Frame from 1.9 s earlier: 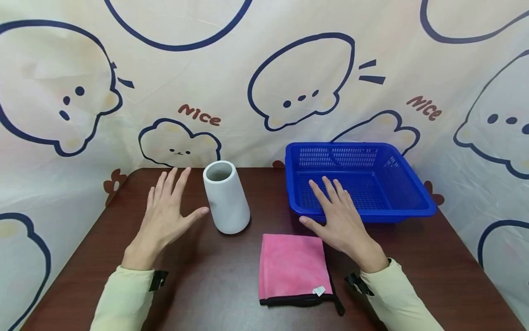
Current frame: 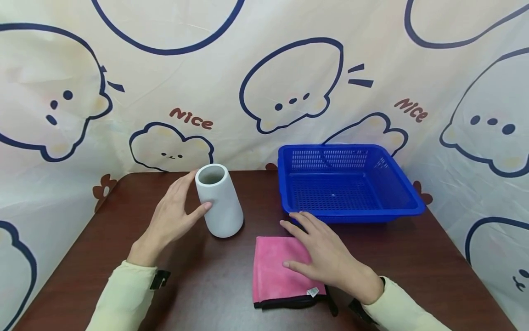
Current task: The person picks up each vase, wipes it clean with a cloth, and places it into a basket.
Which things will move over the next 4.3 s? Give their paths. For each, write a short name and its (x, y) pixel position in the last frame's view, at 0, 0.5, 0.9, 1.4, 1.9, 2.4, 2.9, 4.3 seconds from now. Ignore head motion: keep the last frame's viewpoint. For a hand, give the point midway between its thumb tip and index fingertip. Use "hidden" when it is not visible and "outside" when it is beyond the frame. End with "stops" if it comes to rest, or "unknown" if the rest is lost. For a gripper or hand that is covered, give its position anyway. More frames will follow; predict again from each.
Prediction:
pink cloth with black trim: (288, 271) (288, 271) (288, 271) (288, 271) (288, 270) (287, 270) (285, 267) (284, 254)
left hand: (200, 186) (200, 186) (200, 186) (202, 186) (206, 185) (207, 184) (208, 186) (211, 186)
right hand: (277, 242) (275, 253) (275, 257) (276, 264) (277, 270) (279, 273) (280, 268) (284, 257)

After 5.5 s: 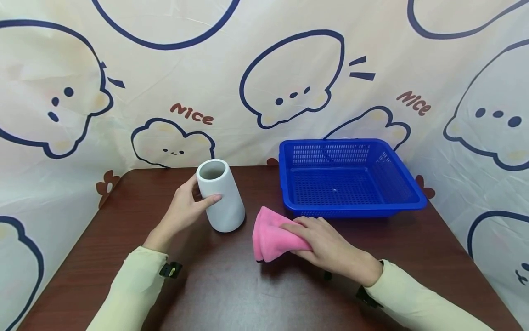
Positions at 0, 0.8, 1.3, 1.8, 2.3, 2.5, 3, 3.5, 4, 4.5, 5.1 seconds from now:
pink cloth with black trim: (278, 236) (272, 222) (269, 215) (264, 205) (260, 199) (257, 196) (248, 193) (243, 192) (240, 193) (240, 196) (240, 200)
right hand: (281, 240) (277, 226) (273, 219) (268, 210) (265, 204) (261, 202) (253, 198) (248, 198) (245, 199) (244, 201) (246, 205)

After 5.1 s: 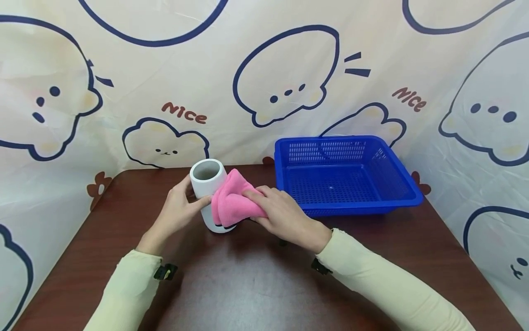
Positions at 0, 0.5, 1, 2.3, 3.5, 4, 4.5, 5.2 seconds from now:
pink cloth with black trim: (235, 200) (235, 206) (235, 211) (238, 224) (241, 232) (243, 233) (248, 233) (250, 234)
right hand: (241, 206) (240, 211) (239, 217) (243, 229) (245, 238) (247, 238) (252, 238) (252, 238)

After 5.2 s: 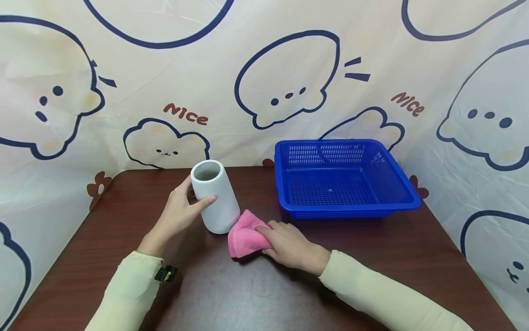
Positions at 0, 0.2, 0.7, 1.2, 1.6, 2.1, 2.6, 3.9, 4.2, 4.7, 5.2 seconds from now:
pink cloth with black trim: (250, 235) (250, 233) (248, 230) (247, 229) (246, 222) (246, 216) (244, 206) (234, 192) stops
right hand: (252, 239) (253, 238) (252, 236) (252, 234) (251, 229) (251, 222) (249, 213) (240, 199) stops

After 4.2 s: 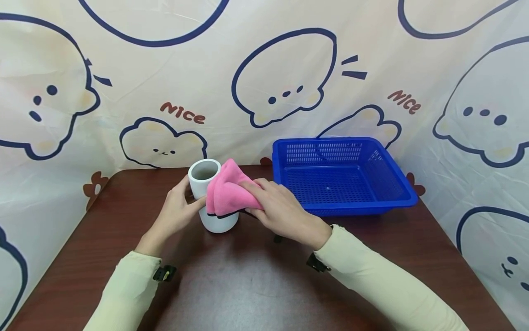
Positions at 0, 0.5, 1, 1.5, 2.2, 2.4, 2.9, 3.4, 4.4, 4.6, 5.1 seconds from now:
pink cloth with black trim: (231, 190) (231, 192) (232, 194) (232, 197) (232, 201) (232, 202) (232, 205) (233, 208) (234, 213) (234, 215) (236, 218)
right hand: (236, 197) (236, 199) (237, 200) (236, 203) (237, 208) (236, 209) (237, 212) (237, 215) (237, 220) (238, 221) (239, 224)

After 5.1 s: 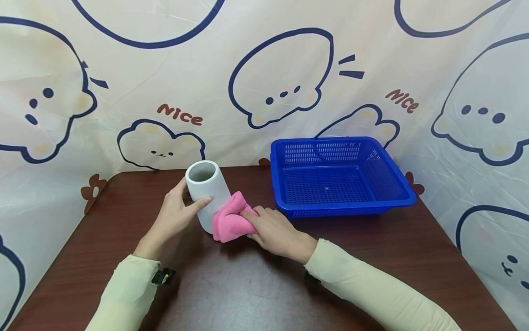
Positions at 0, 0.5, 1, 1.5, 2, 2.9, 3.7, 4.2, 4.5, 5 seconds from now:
pink cloth with black trim: (234, 219) (235, 222) (235, 224) (236, 226) (238, 229) (239, 232) (243, 231) (246, 230) stops
right hand: (238, 225) (238, 227) (239, 229) (240, 232) (241, 235) (242, 237) (246, 236) (249, 234) stops

